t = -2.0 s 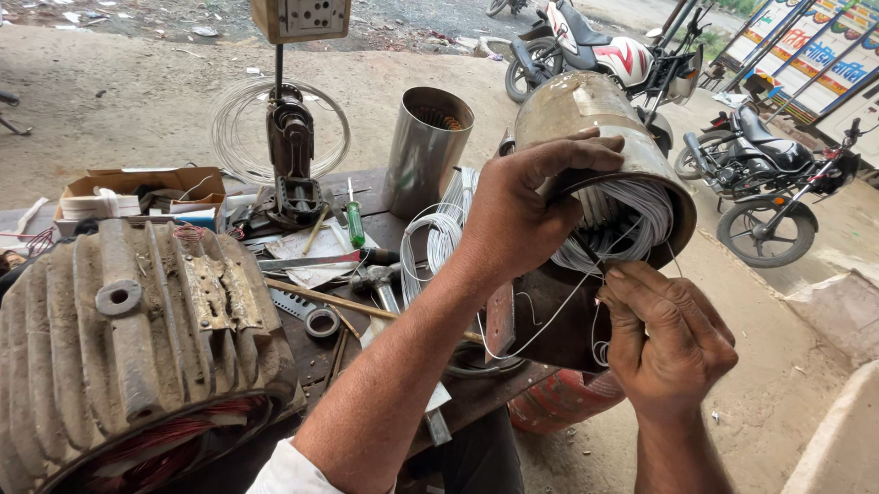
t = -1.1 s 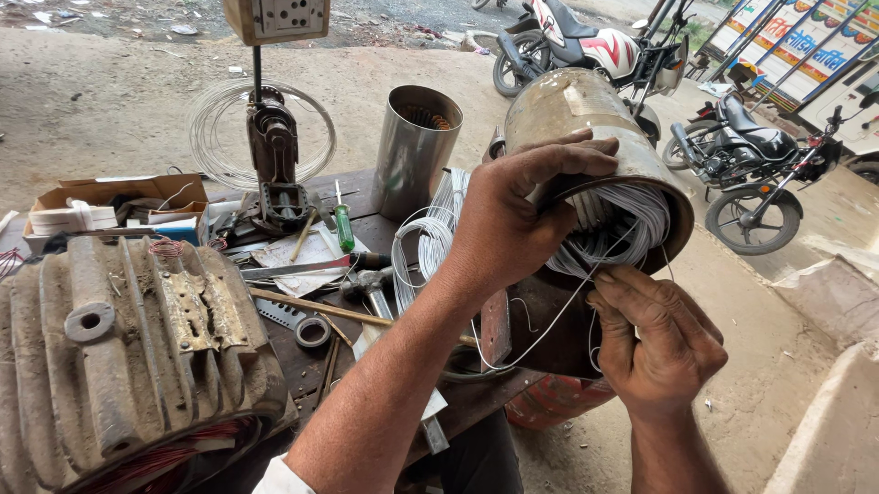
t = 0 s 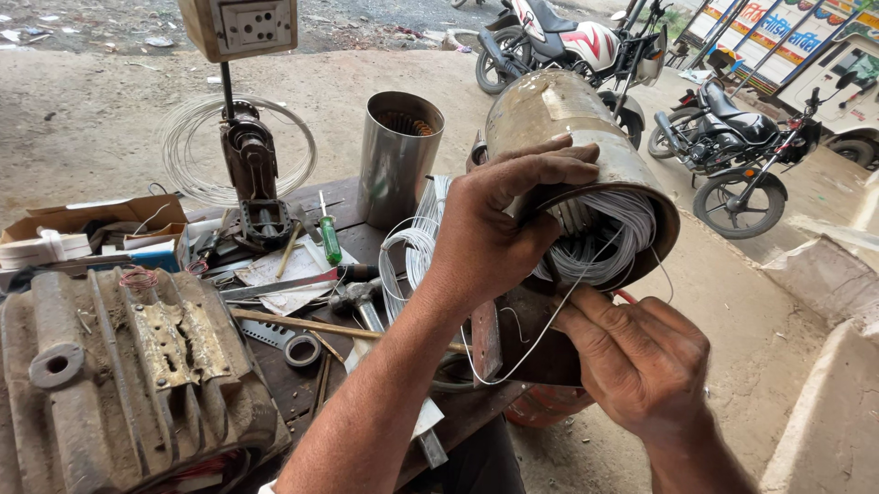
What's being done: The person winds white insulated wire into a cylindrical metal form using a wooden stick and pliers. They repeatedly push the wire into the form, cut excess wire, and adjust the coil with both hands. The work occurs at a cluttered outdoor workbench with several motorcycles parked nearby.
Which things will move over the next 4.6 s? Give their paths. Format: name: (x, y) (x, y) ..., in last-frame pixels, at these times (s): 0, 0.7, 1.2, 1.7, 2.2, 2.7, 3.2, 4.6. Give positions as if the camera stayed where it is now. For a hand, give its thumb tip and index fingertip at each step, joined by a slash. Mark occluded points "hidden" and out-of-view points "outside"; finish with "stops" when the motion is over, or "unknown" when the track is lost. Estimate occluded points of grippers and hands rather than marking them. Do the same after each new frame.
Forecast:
cylindrical metal stator with white winding: (578, 170) (582, 176) (578, 168) (575, 182) (569, 184) (571, 194) (588, 265) (609, 203)
wooden stick: (343, 329) (343, 329) (343, 329) (343, 329) (343, 329) (343, 329) (343, 329) (803, 492)
pliers: (450, 381) (450, 381) (450, 381) (450, 381) (450, 381) (450, 381) (430, 409) hidden
left hand: (555, 220)/(592, 174) (543, 225)/(589, 177) (538, 221)/(587, 177) (532, 231)/(580, 186) (525, 226)/(569, 188) (512, 230)/(559, 195) (517, 262)/(506, 210) (549, 411)/(506, 323)
right hand: (577, 314)/(565, 302) (557, 312)/(559, 284) (562, 301)/(549, 262) (573, 334)/(551, 292) (562, 313)/(561, 298) (559, 327)/(559, 320) (433, 412)/(434, 392) outside

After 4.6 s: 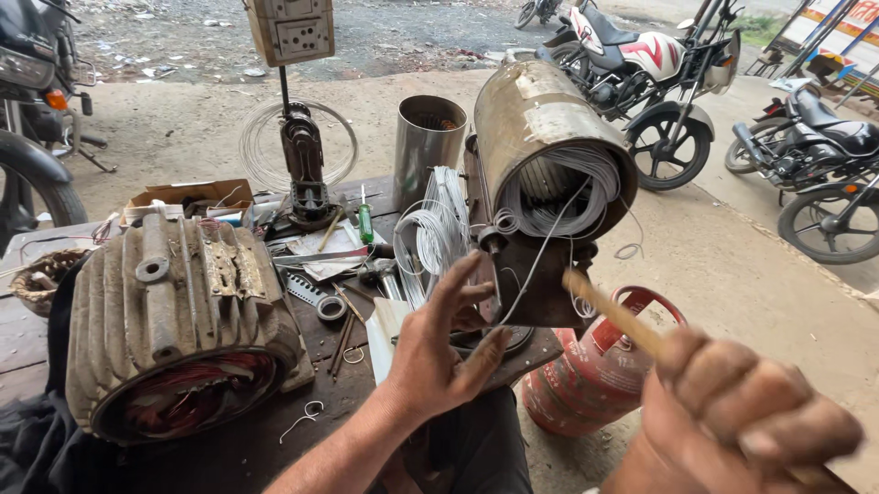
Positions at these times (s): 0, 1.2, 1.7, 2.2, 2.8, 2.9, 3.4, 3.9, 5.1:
wooden stick: (639, 333) (555, 200) (606, 268) (728, 379) (574, 468) (472, 474) (446, 337) stops
left hand: (501, 330)/(465, 250) (519, 232)/(481, 130) (516, 237)/(478, 138) (492, 334)/(460, 256) (419, 290)/(411, 239) (353, 269)/(342, 224) (481, 325)/(468, 271) (518, 186)/(531, 111) (542, 260)/(551, 236)
right hand: (848, 477)/(745, 425) (588, 286)/(569, 267) (675, 354)/(652, 347) (625, 336)/(624, 324) (552, 397)/(552, 400) (521, 436)/(522, 431) (451, 412)/(452, 396) (567, 338)/(600, 305) (565, 247)/(568, 227)

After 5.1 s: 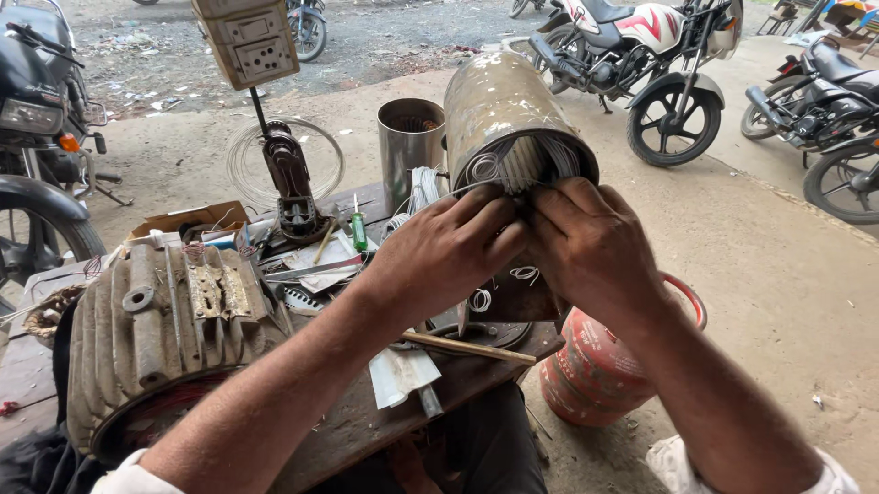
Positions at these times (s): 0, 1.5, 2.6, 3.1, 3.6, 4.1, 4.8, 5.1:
cylindrical metal stator with white winding: (516, 134) (516, 131) (502, 140) (498, 150) (496, 151) (498, 145) stops
left hand: (506, 252)/(511, 227) (499, 263)/(508, 234) (477, 249)/(513, 217) (494, 253)/(504, 241) (471, 253)/(435, 198) (468, 217)/(419, 131) (475, 213)/(422, 137) (489, 363)/(476, 321)
right hand: (531, 237)/(531, 216) (527, 286)/(532, 262) (544, 259)/(539, 234) (522, 271)/(524, 240) (508, 246)/(499, 233) (507, 244)/(502, 232) (509, 263)/(506, 237) (593, 262)/(600, 256)

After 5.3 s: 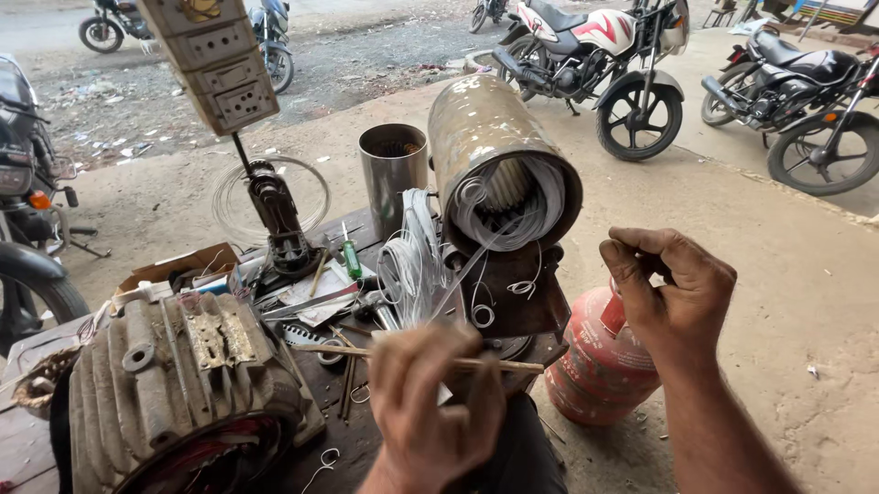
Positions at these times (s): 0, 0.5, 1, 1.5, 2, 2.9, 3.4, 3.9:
cylindrical metal stator with white winding: (503, 162) (501, 160) (496, 160) (517, 156) (504, 160) (504, 186) (479, 156) (479, 156)
wooden stick: (412, 357) (412, 357) (412, 357) (412, 357) (412, 357) (437, 380) (346, 323) (346, 323)
brown metal swivel stand: (511, 291) (511, 291) (511, 291) (528, 268) (521, 252) (489, 242) (466, 286) (466, 286)
bundle of white wire coils: (415, 268) (415, 268) (415, 268) (415, 268) (466, 307) (518, 302) (541, 266) (541, 266)
left hand: (495, 357)/(461, 317) (494, 359)/(495, 321) (498, 249)/(419, 179) (427, 244)/(396, 193) (388, 223)/(377, 173) (414, 282)/(417, 249) (548, 338)/(529, 290) (480, 280)/(481, 233)
right hand: (606, 248)/(616, 236) (527, 217)/(554, 160) (524, 225)/(551, 161) (581, 200)/(587, 157) (676, 302)/(684, 300) (474, 402)/(479, 384) (460, 359)/(473, 336) (578, 365)/(573, 352)

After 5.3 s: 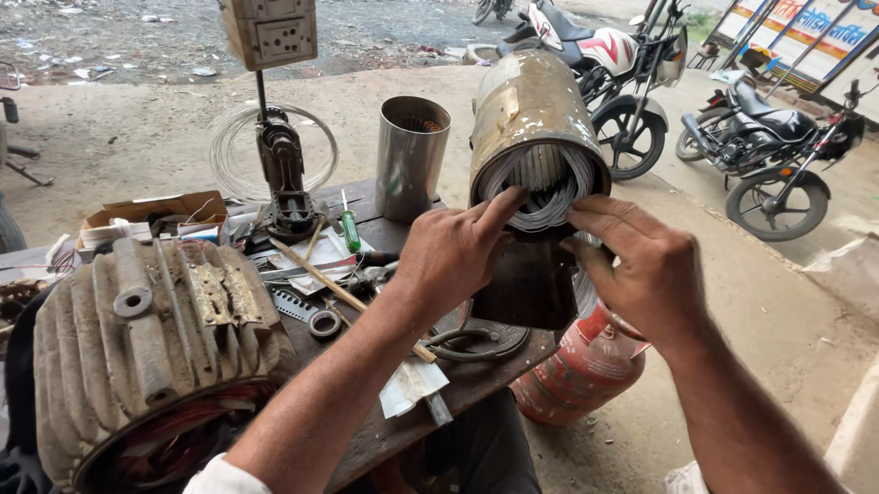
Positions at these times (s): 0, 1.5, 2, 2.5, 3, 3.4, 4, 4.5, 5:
brown metal swivel stand: (525, 281) (525, 281) (525, 281) (476, 259) (487, 248) (488, 245) (486, 248) (500, 241) (500, 241)
left hand: (496, 238)/(517, 185) (518, 236)/(535, 192) (471, 239)/(498, 189) (453, 204)/(414, 149) (461, 197)/(443, 154) (469, 202)/(469, 167) (468, 195)/(461, 155) (484, 173)/(438, 205) (467, 178)/(451, 188)
right hand: (563, 243)/(566, 211) (574, 223)/(592, 164) (657, 75)/(621, 73) (542, 19)/(553, 54) (621, 55)/(622, 104) (616, 67)/(619, 110) (626, 73)/(633, 107) (629, 55)/(626, 91) (636, 57)/(635, 99)

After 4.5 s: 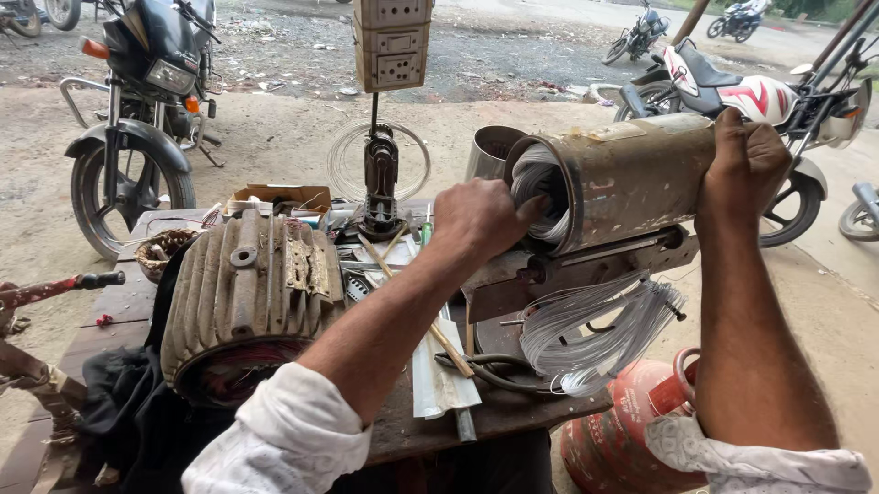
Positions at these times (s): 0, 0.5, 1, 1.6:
left hand: (547, 207)/(497, 231) (531, 210)/(516, 217) (534, 198)/(494, 187) (546, 227)/(543, 200)
right hand: (731, 106)/(724, 143) (740, 109)/(734, 153) (764, 128)/(745, 162) (771, 144)/(750, 176)

